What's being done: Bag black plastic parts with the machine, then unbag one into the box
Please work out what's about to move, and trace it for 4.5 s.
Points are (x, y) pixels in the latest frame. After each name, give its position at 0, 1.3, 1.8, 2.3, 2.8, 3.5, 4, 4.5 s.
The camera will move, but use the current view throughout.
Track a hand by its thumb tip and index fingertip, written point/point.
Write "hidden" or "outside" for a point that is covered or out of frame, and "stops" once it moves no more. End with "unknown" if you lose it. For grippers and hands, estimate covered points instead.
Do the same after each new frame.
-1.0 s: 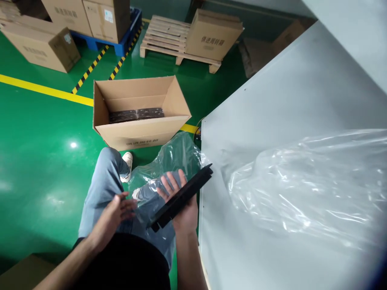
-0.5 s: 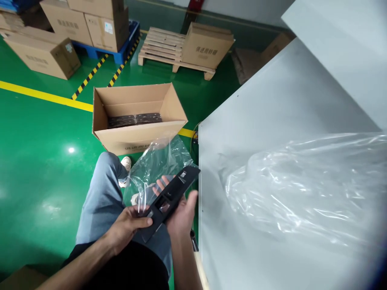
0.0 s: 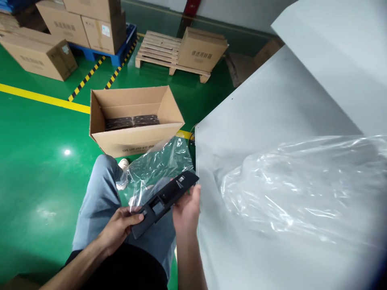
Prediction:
long black plastic part: (164, 202) (164, 201) (166, 198) (171, 205) (177, 217) (169, 214) (157, 180) (154, 177)
small clear plastic bag: (158, 171) (155, 178) (153, 179) (149, 183) (149, 188) (144, 188) (132, 180) (123, 170)
left hand: (145, 215)/(146, 211) (140, 207)/(142, 213) (143, 204)/(147, 204) (140, 196)/(144, 207) (140, 195)/(143, 202) (137, 200)/(136, 188) (125, 193)/(131, 181) (118, 180)/(128, 175)
right hand: (193, 179)/(179, 178) (205, 186)/(190, 181) (182, 188)/(167, 181) (181, 182)/(171, 181) (178, 191)/(173, 185) (174, 193)/(170, 193) (166, 166)/(162, 167) (162, 168)/(159, 166)

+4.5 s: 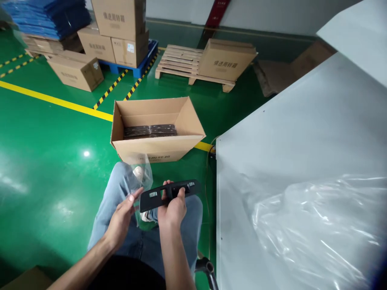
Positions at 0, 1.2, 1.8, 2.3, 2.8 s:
long black plastic part: (169, 194) (166, 160) (173, 110) (170, 111) (168, 127)
small clear plastic bag: (139, 184) (156, 139) (162, 104) (160, 115) (157, 127)
left hand: (134, 193)/(143, 189) (163, 155)/(164, 147) (164, 98)/(162, 96) (161, 103)/(160, 102) (147, 115)/(147, 113)
right hand: (179, 185)/(176, 183) (177, 177)/(167, 177) (168, 166)/(164, 174) (170, 139)/(161, 144) (172, 139)/(170, 144)

